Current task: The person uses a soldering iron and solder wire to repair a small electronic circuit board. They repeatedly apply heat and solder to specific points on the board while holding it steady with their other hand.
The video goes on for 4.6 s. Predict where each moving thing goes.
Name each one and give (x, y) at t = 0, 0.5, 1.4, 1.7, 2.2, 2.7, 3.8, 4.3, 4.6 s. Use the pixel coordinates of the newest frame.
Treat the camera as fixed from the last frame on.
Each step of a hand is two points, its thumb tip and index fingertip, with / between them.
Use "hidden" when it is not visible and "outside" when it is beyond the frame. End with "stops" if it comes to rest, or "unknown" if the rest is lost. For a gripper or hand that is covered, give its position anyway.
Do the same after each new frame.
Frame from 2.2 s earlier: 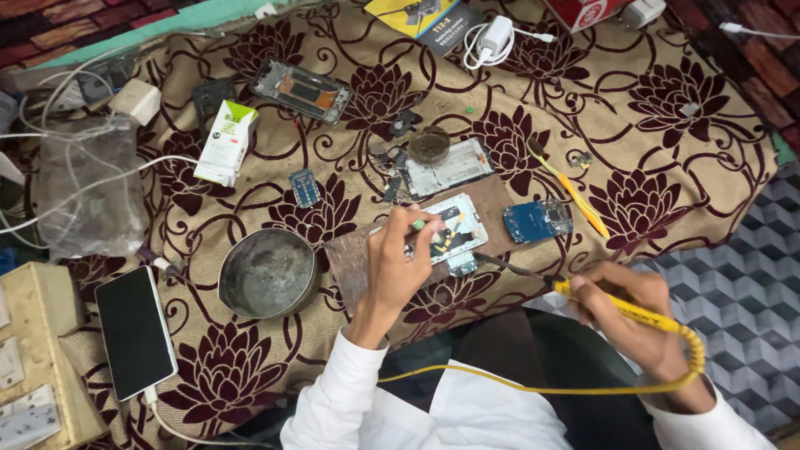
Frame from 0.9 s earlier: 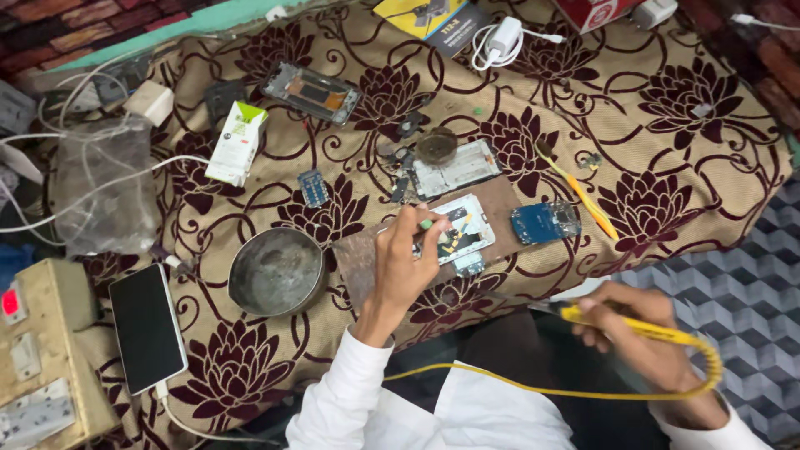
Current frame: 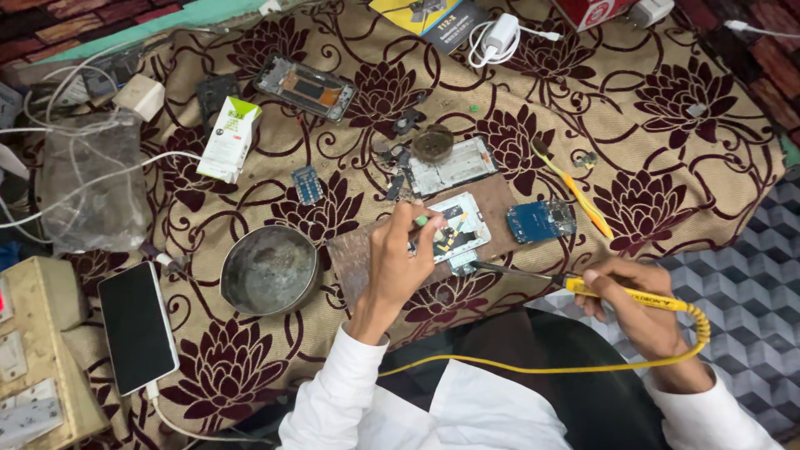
yellow soldering iron: (590, 289) (552, 344) (531, 353) (523, 362) (513, 370) (501, 372) (507, 372) (525, 368) (552, 373)
right hand: (592, 279)/(584, 290) (545, 341)/(545, 329) (524, 344)/(524, 330) (517, 356)/(518, 337) (505, 362)/(508, 345) (494, 366)/(498, 357) (500, 365)/(503, 355) (521, 362)/(524, 353) (546, 363)/(551, 358)

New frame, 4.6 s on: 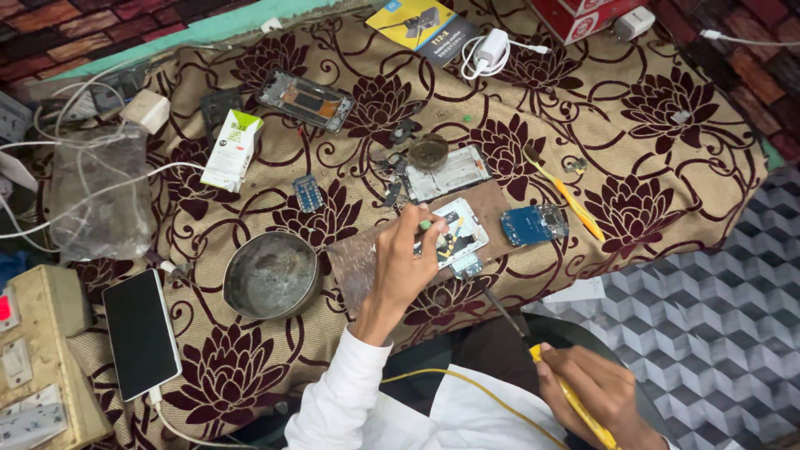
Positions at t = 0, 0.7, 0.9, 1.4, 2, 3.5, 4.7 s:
yellow soldering iron: (550, 370) (530, 365) (541, 365) (538, 368) (570, 333) (576, 292) (579, 275)
right hand: (543, 361)/(548, 355) (525, 356)/(527, 350) (534, 359)/(535, 354) (532, 360)/(536, 359) (566, 320)/(561, 322) (570, 280)/(568, 297) (575, 266)/(572, 282)

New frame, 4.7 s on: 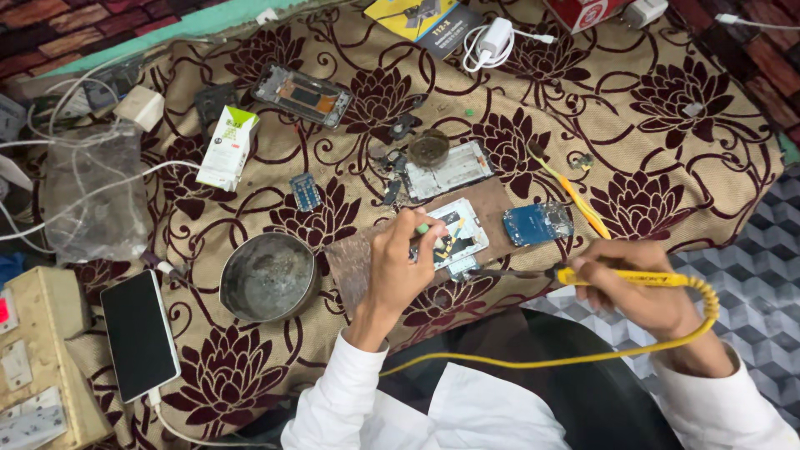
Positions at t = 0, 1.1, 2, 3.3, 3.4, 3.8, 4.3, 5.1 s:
yellow soldering iron: (584, 276) (578, 297) (572, 287) (571, 264) (569, 259) (567, 265) (567, 249) (565, 243)
right hand: (580, 267)/(576, 283) (563, 302)/(562, 280) (557, 281)/(560, 285) (553, 259)/(558, 275) (551, 254)/(553, 270) (547, 274)/(548, 267) (550, 243)/(555, 263) (552, 237)/(554, 259)

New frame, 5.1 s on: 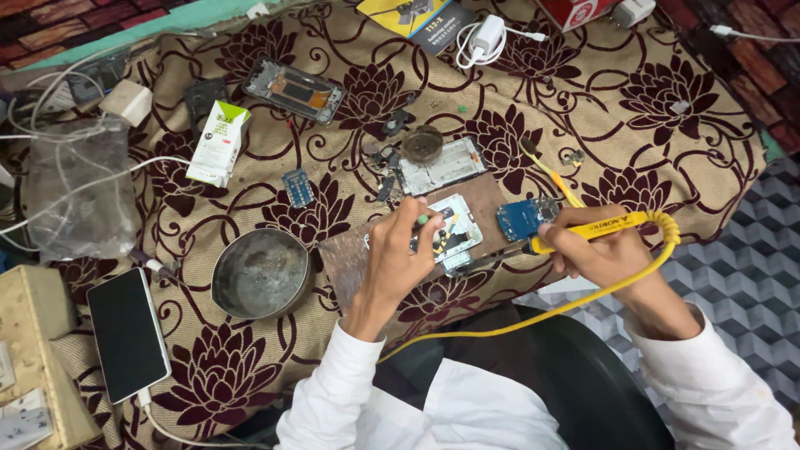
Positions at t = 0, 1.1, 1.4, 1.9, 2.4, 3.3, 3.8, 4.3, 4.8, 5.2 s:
yellow soldering iron: (559, 239) (603, 260) (596, 285) (586, 295) (577, 294) (571, 278) (573, 271) (572, 281) (587, 293) (579, 299)
right hand: (546, 233)/(547, 254) (601, 274)/(591, 245) (588, 290)/(583, 268) (582, 292)/(580, 281) (575, 284)/(572, 285) (562, 280)/(559, 282) (565, 265)/(564, 282) (560, 278)/(560, 287) (586, 286)/(582, 293) (573, 291)/(569, 302)

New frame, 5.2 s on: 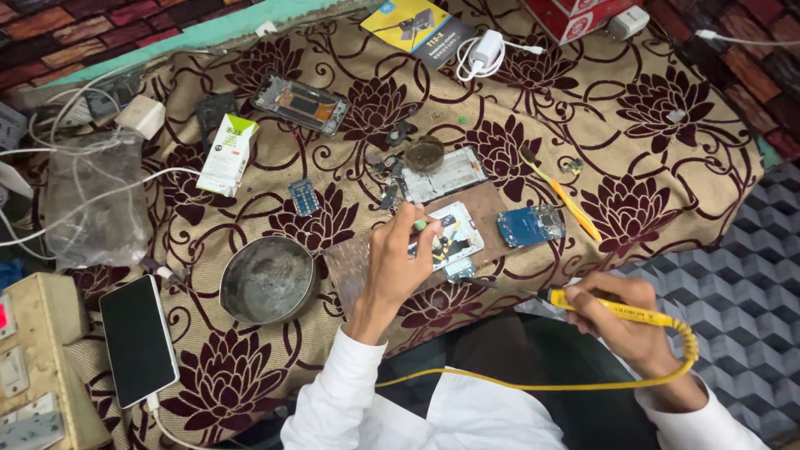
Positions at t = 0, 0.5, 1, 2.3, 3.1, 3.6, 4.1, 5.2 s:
yellow soldering iron: (579, 302) (569, 287) (570, 281) (569, 303) (569, 311) (570, 298) (567, 287) (565, 287)
right hand: (573, 295)/(570, 306) (562, 285)/(560, 291) (565, 272)/(562, 292) (561, 293)/(559, 303) (563, 303)/(560, 311) (564, 297)/(564, 303) (560, 282)/(562, 296) (553, 287)/(559, 300)

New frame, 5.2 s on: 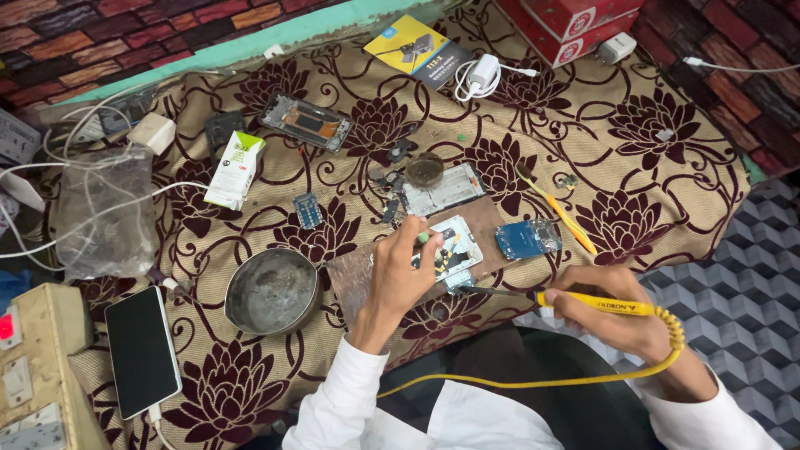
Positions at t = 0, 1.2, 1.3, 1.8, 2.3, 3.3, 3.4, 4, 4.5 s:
yellow soldering iron: (565, 299) (542, 305) (568, 318) (578, 309) (575, 314) (566, 292) (566, 292) (580, 309) (574, 314)
right hand: (553, 299)/(559, 311) (524, 313)/(526, 315) (551, 309)/(555, 321) (574, 303)/(568, 310) (568, 305)/(564, 317) (559, 287)/(555, 301) (560, 287)/(556, 302) (577, 305)/(575, 314) (565, 314)/(563, 314)

